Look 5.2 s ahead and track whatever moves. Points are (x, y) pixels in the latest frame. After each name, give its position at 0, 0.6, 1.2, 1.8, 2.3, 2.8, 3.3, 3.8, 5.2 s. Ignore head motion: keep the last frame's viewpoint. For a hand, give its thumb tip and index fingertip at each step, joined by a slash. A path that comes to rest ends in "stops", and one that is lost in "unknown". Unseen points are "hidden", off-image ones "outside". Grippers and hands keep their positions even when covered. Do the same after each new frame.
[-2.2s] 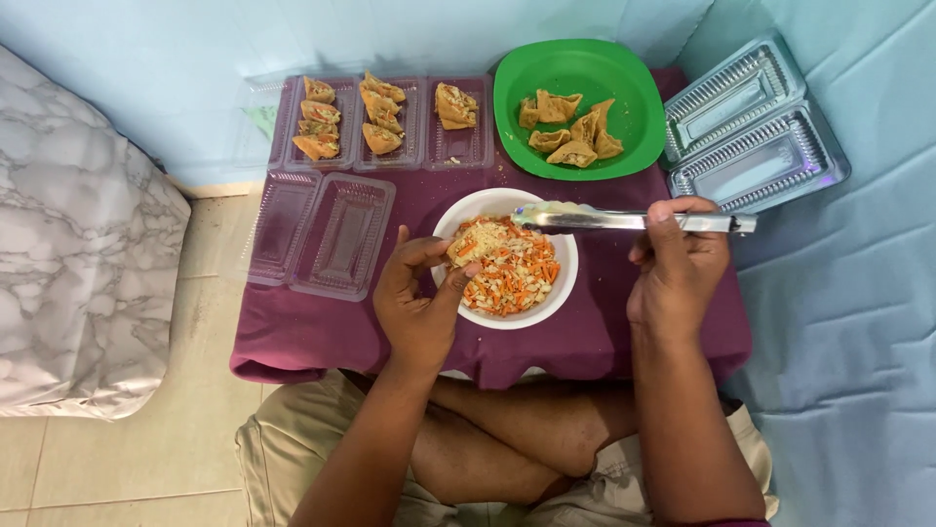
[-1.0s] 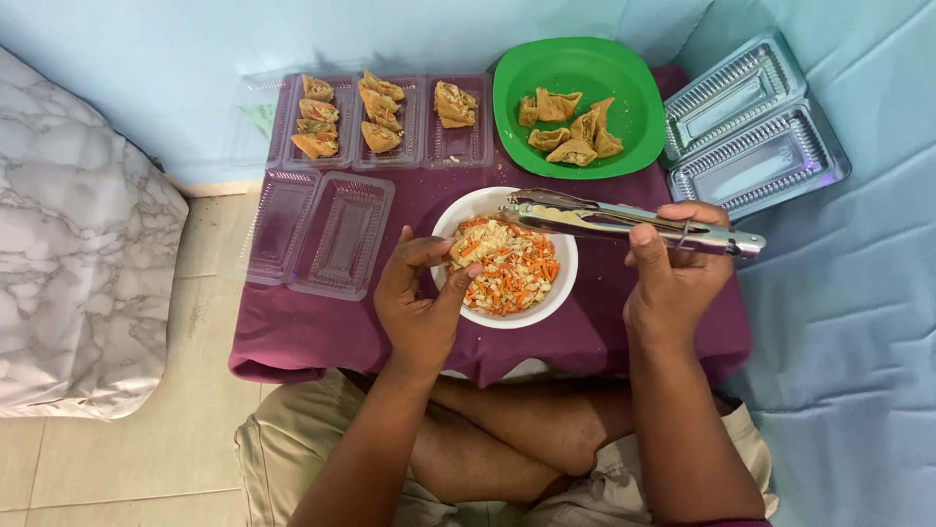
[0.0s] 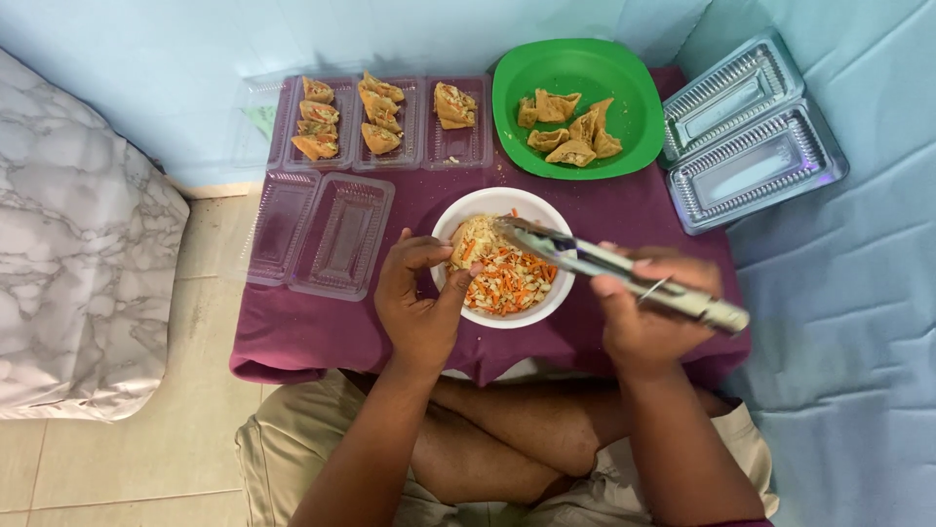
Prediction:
metal tongs: (614, 269) (546, 347) (611, 326) (638, 301) (561, 311) (573, 346) (601, 331) (594, 329) (619, 307)
right hand: (592, 283)/(644, 276) (527, 354)/(556, 357) (583, 349)/(632, 328) (607, 307)/(668, 302) (535, 321)/(571, 322) (558, 362)/(583, 360) (569, 354)/(617, 327) (563, 348)/(606, 334) (587, 315)/(627, 304)

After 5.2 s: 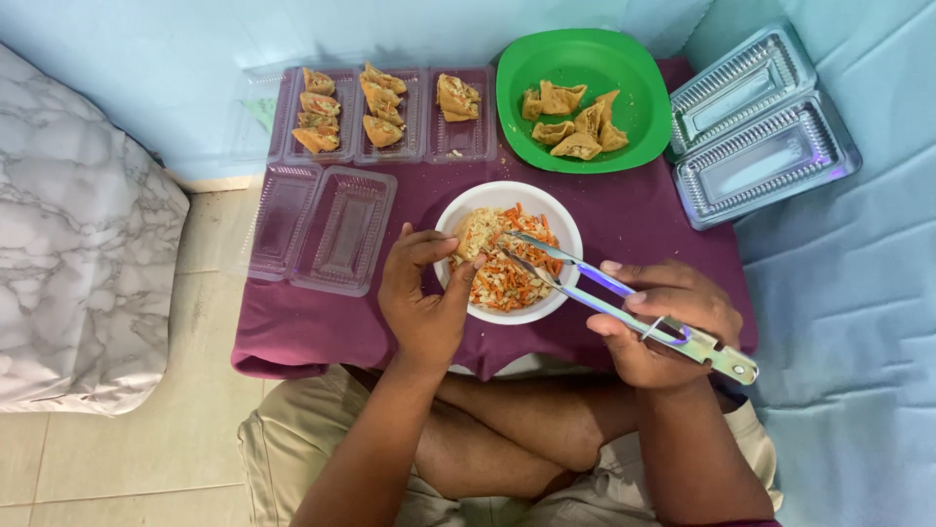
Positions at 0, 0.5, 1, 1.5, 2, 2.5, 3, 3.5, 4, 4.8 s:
metal tongs: (623, 305) (606, 318) (604, 317) (603, 318) (608, 320) (556, 318) (628, 313) (583, 222) stops
right hand: (590, 313)/(632, 302) (574, 331)/(615, 317) (574, 334)/(614, 323) (574, 325)/(611, 324) (576, 330)/(617, 320) (532, 323)/(556, 327) (589, 334)/(635, 322) (576, 226)/(597, 188) (675, 211)/(738, 175) (507, 263)/(524, 255)

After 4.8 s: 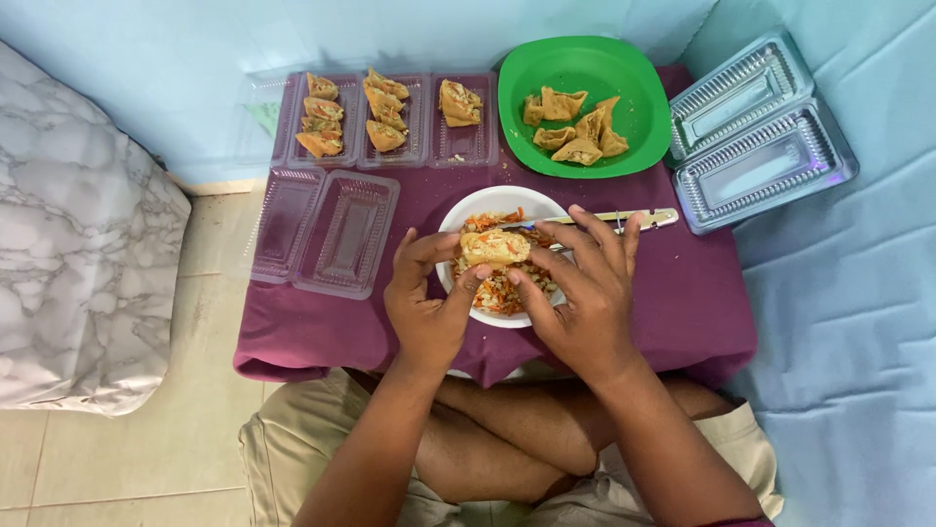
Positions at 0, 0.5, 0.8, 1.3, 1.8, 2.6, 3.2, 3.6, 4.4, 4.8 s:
left hand: (493, 267)/(457, 242) (488, 264)/(469, 245) (494, 265)/(473, 244) (495, 266)/(479, 248) (495, 272)/(478, 252) (485, 267)/(464, 248) stops
right hand: (510, 267)/(526, 260) (519, 264)/(532, 242) (521, 264)/(534, 240) (525, 278)/(540, 245) (531, 275)/(535, 245) (532, 292)/(543, 257) (526, 303)/(538, 263) (529, 294)/(541, 260) (542, 268)/(548, 234) (542, 260)/(541, 237)

